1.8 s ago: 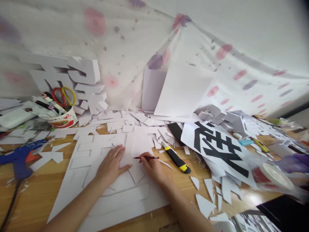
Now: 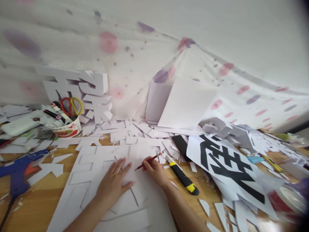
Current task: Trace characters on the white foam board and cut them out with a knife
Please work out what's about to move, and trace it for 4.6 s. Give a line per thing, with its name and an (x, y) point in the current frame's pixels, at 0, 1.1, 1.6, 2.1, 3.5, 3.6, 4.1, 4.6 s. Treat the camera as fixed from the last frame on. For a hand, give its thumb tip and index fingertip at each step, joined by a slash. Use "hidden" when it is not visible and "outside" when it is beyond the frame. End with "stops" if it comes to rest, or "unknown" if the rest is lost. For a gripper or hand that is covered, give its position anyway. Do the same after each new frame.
red pencil: (147, 162) (147, 145) (150, 141) (143, 140) (148, 143) (143, 144) (129, 144) (125, 145)
right hand: (144, 160)/(143, 165) (145, 143)/(145, 147) (146, 139)/(146, 142) (139, 139)/(138, 142) (144, 141)/(143, 146) (139, 143)/(139, 147) (126, 145)/(129, 149) (123, 147)/(127, 150)

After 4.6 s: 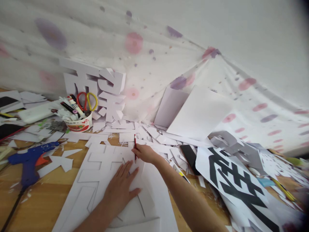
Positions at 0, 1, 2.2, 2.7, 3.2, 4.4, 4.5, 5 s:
red pencil: (135, 148) (139, 149) (129, 139) (128, 140) (135, 139) (188, 225) (179, 223) (166, 222)
right hand: (133, 149)/(136, 153) (137, 149)/(138, 155) (127, 138)/(127, 142) (125, 139)/(126, 143) (131, 137)/(133, 141) (178, 213)/(171, 210) (173, 212)/(168, 210) (165, 218)/(157, 213)

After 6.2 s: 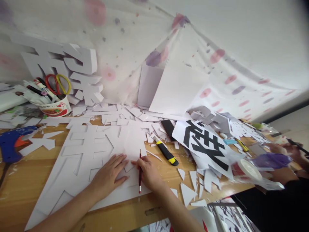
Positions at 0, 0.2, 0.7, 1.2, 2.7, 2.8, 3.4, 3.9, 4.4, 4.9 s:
red pencil: (141, 171) (140, 171) (153, 162) (138, 161) (154, 162) (154, 164) (152, 171) (152, 166) (157, 165) (140, 174)
left hand: (126, 176)/(129, 161) (126, 177)/(129, 161) (127, 177)/(129, 160) (126, 178)/(129, 160) (127, 177)/(130, 160) (127, 177)/(129, 160) (127, 177)/(129, 160) (127, 177)/(129, 160) (127, 177)/(129, 160) (121, 167)/(125, 153)
right hand: (139, 166)/(134, 168) (140, 167)/(134, 168) (152, 159)/(144, 162) (134, 160)/(134, 165) (150, 159)/(150, 165) (150, 162)/(150, 168) (147, 169)/(148, 176) (148, 164)/(148, 170) (153, 164)/(149, 166) (134, 185)/(134, 175)

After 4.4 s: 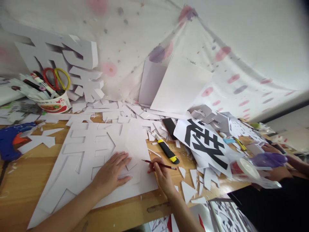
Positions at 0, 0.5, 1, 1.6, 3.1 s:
red pencil: (159, 164) (142, 173) (143, 172) (153, 153) (142, 114)
flat white foam character cutout: (100, 157) (100, 157) (100, 156) (113, 129) (121, 91)
left hand: (129, 175)/(131, 159) (123, 166)/(127, 152) (77, 146)/(79, 136) (87, 135)/(81, 123) (105, 101)/(96, 87)
right hand: (155, 163)/(151, 165) (136, 184)/(137, 174) (140, 180)/(139, 176) (153, 155)/(146, 158) (143, 117)/(139, 112)

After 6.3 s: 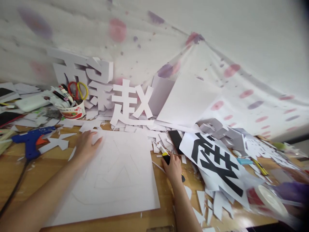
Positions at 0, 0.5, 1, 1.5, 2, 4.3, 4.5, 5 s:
flat white foam character cutout: (131, 104) (131, 104) (131, 104) (131, 104) (131, 104) hidden (137, 92) (138, 94)
white foam board with traced outline: (111, 170) (109, 168) (117, 162) (117, 159) (115, 158) (125, 150) stops
yellow and black utility knife: (170, 163) (159, 165) (161, 163) (157, 160) (137, 165) (158, 162) stops
left hand: (101, 137)/(98, 133) (80, 139)/(79, 137) unknown
right hand: (164, 158)/(167, 153) (159, 153)/(156, 156) (156, 152)/(158, 154) (151, 150)/(153, 154) (135, 164)/(135, 165) (153, 152)/(154, 155) stops

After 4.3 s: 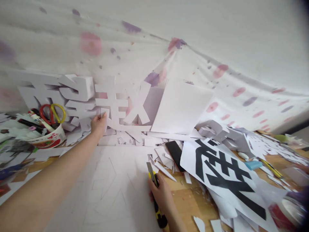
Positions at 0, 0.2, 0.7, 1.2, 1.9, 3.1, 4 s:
white foam board with traced outline: (107, 190) (107, 190) (107, 190) (100, 189) (94, 188) (108, 173) (111, 171)
yellow and black utility knife: (157, 195) (157, 194) (157, 194) (159, 185) (130, 204) (108, 212) (101, 212)
right hand: (150, 178)/(152, 181) (150, 178)/(152, 181) (150, 177)/(152, 181) (154, 165)/(154, 168) (121, 191)/(125, 196) (101, 217)/(107, 215) (94, 214)/(101, 210)

